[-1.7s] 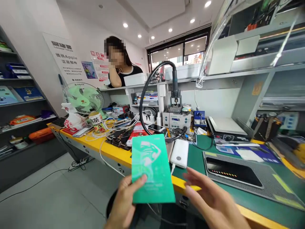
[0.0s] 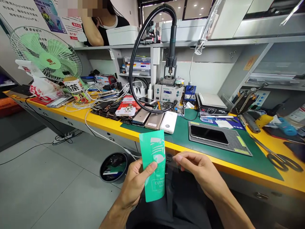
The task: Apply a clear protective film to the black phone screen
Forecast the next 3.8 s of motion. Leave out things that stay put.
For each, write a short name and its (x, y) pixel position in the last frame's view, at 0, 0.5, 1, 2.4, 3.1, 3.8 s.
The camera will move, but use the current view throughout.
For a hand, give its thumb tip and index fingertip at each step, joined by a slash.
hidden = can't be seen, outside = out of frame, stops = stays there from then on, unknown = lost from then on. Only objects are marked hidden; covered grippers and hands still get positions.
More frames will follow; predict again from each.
green film packaging sleeve: (154, 165) (147, 165) (107, 153) hidden (130, 95) hidden
clear protective film: (171, 169) (168, 165) (171, 159) (177, 153) (198, 165) (218, 138)
left hand: (157, 162)/(160, 160) (151, 164)/(149, 159) (104, 149)/(105, 142) unknown
right hand: (176, 155)/(174, 163) (172, 154)/(175, 162) (177, 150)/(179, 158) (184, 143)/(190, 153) (218, 170)/(214, 173) (239, 160)/(227, 129)

